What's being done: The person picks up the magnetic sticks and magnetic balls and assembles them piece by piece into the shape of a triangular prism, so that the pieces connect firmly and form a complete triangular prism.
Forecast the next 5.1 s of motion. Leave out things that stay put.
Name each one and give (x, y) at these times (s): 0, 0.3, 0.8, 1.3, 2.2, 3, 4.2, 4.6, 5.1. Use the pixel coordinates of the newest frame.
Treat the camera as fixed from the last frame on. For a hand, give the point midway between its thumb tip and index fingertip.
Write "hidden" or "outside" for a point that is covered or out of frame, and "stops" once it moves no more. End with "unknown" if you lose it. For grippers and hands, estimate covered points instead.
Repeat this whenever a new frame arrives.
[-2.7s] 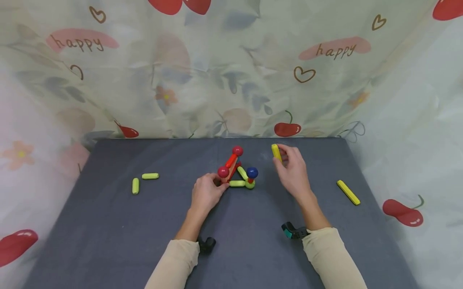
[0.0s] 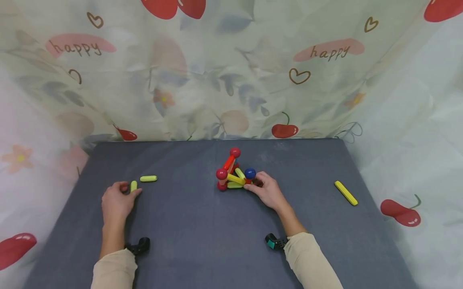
magnetic stick-and-ball structure: (234, 173) (234, 173) (234, 173) (234, 173) (234, 170) (228, 164) stops
long yellow magnetic stick: (236, 179) (236, 179) (236, 179) (236, 179) (232, 177) (222, 167) stops
short light-green magnetic stick: (134, 187) (133, 182) (222, 161) (236, 170) (231, 169) (221, 156) stops
long yellow magnetic stick: (346, 193) (346, 193) (346, 193) (346, 193) (346, 193) (346, 193) (235, 150) (237, 149) (246, 147)
left hand: (136, 185) (136, 180) (223, 163) (236, 171) (227, 177) (219, 175) stops
right hand: (246, 184) (246, 183) (246, 183) (246, 182) (239, 188) (308, 181) (234, 152) (235, 148) (245, 145)

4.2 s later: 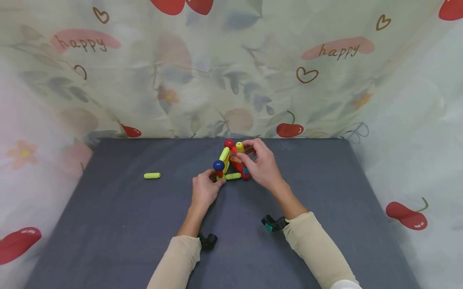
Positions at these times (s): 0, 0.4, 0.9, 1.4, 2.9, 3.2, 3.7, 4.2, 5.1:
long yellow magnetic stick: (240, 149) (242, 149) (251, 147) (260, 145) (234, 170) stops
short light-green magnetic stick: (152, 175) (152, 175) (152, 175) (152, 175) (152, 175) (152, 175) (152, 175) (152, 177) (217, 155)
left hand: (222, 174) (223, 174) (223, 174) (223, 174) (223, 174) (224, 174) (212, 171) (151, 174) (216, 159)
right hand: (239, 151) (239, 147) (250, 144) (258, 140) (235, 165) (243, 172) stops

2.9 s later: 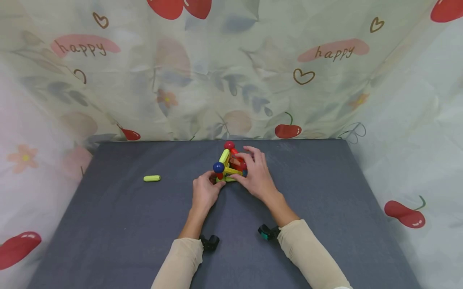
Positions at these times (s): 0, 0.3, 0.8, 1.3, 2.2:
short light-green magnetic stick: (152, 178) (152, 178) (152, 178) (152, 179) (216, 157)
left hand: (222, 176) (223, 176) (211, 173) (150, 176) (215, 160)
right hand: (234, 166) (242, 173) stops

